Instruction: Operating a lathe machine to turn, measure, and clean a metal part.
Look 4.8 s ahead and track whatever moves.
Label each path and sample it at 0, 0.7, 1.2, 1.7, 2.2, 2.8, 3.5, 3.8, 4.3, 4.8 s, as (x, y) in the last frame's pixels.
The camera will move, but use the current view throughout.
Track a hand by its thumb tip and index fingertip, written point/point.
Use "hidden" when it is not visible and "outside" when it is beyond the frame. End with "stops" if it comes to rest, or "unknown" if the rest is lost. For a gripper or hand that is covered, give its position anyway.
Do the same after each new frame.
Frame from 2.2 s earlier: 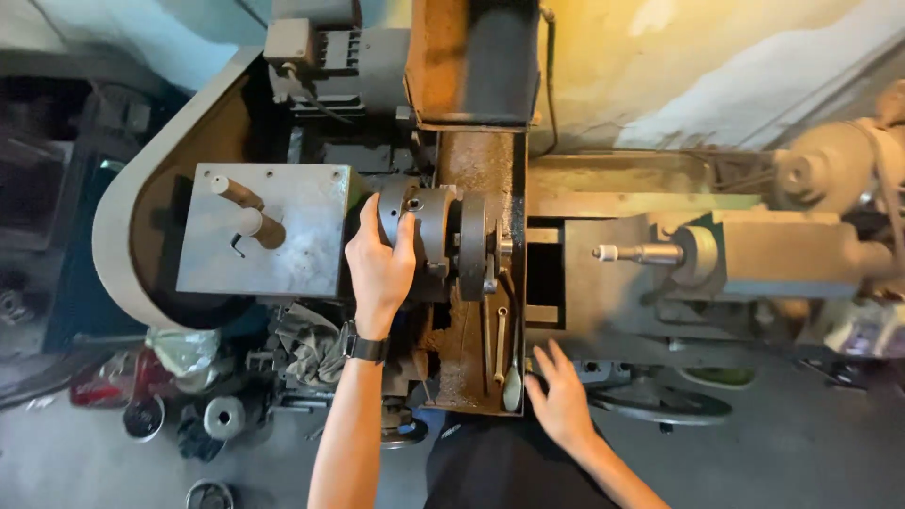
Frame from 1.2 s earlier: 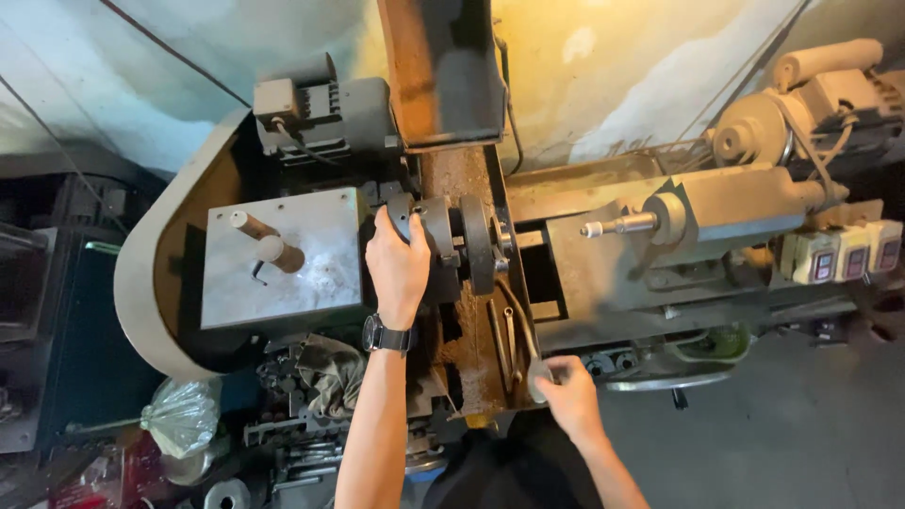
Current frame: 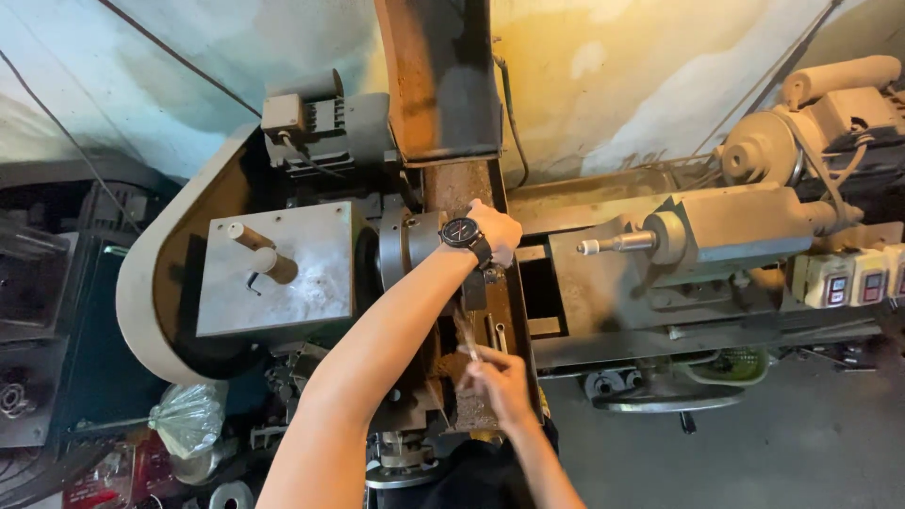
curved hose with nozzle: (471, 346) (482, 384) (513, 311) (506, 297) (517, 312) stops
cylindrical metal plug gauge: hidden hidden (479, 207) (306, 287) hidden hidden hidden hidden (309, 282) (309, 282)
strip of sandpaper: hidden hidden hidden hidden hidden (769, 266) (755, 259) (788, 245) (796, 335) (651, 375)
left hand: (497, 259)/(493, 251) (518, 248)/(508, 241) (480, 219)/(481, 195) (306, 297)/(289, 284) (442, 389)/(440, 372) (692, 392)/(700, 364) (634, 401)/(636, 378) (641, 402)/(641, 380) (720, 361)/(718, 350) (617, 352)/(619, 344)
right hand: (474, 365)/(462, 347) (527, 417)/(506, 421) (520, 351)/(523, 352) (506, 318)/(508, 321) (820, 300)/(880, 289) (786, 277)/(795, 274) (746, 260)/(756, 267) (778, 252)/(790, 260) (818, 367)/(825, 375) (660, 393)/(652, 382)

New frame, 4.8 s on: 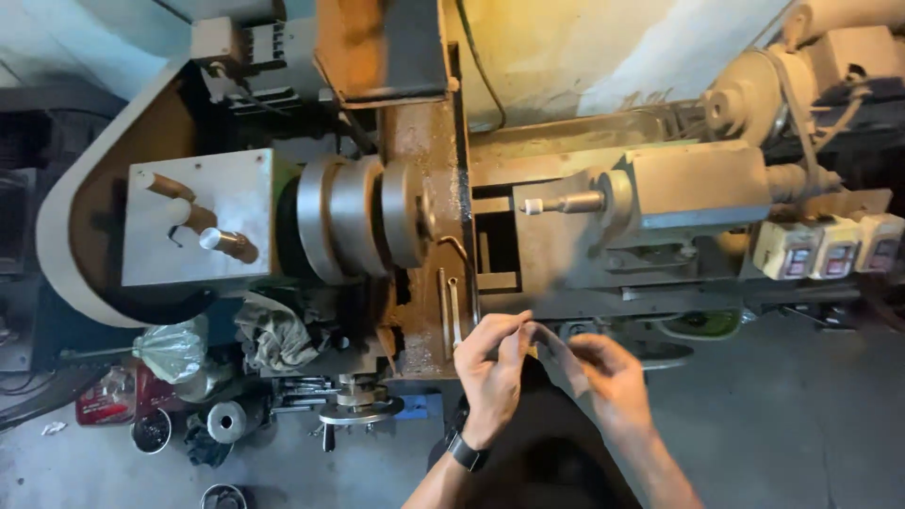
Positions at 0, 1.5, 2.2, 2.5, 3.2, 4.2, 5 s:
strip of sandpaper: (559, 349) (474, 231) (476, 267) (482, 252) (491, 248) (500, 246) (497, 254)
left hand: (524, 326)/(526, 319) (236, 221)/(180, 213) (263, 211)/(208, 198) (267, 211)/(212, 197) (267, 214)/(218, 200) (269, 210)/(221, 198) (272, 206)/(223, 199)
right hand: (577, 363)/(573, 352) (455, 218)/(446, 207) (458, 238)/(425, 217) (454, 242)/(422, 226) stops

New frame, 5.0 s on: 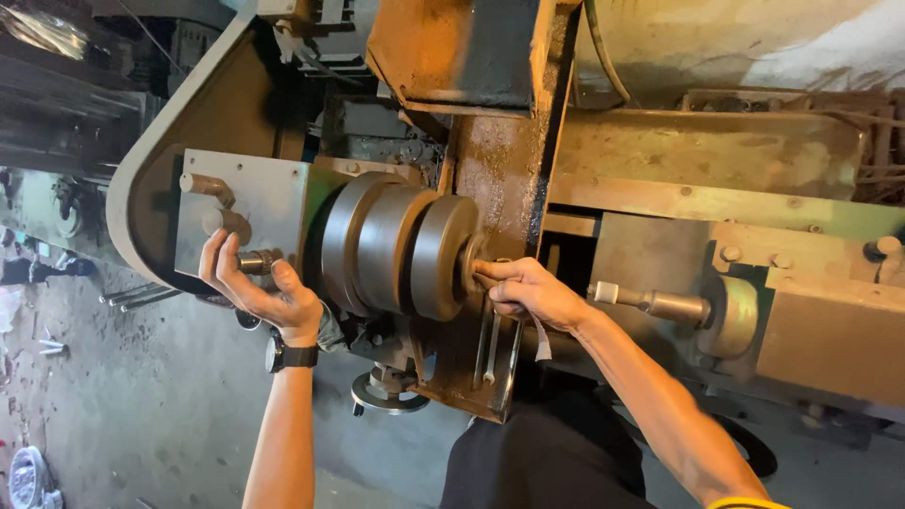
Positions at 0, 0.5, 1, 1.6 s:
strip of sandpaper: (539, 331) (533, 375) (901, 494) outside
left hand: (277, 259)/(233, 236) (255, 282)/(210, 267) (597, 486)/(610, 450) (528, 412)/(534, 384)
right hand: (495, 297)/(466, 272) (523, 317)/(509, 280) (884, 481)/outside outside

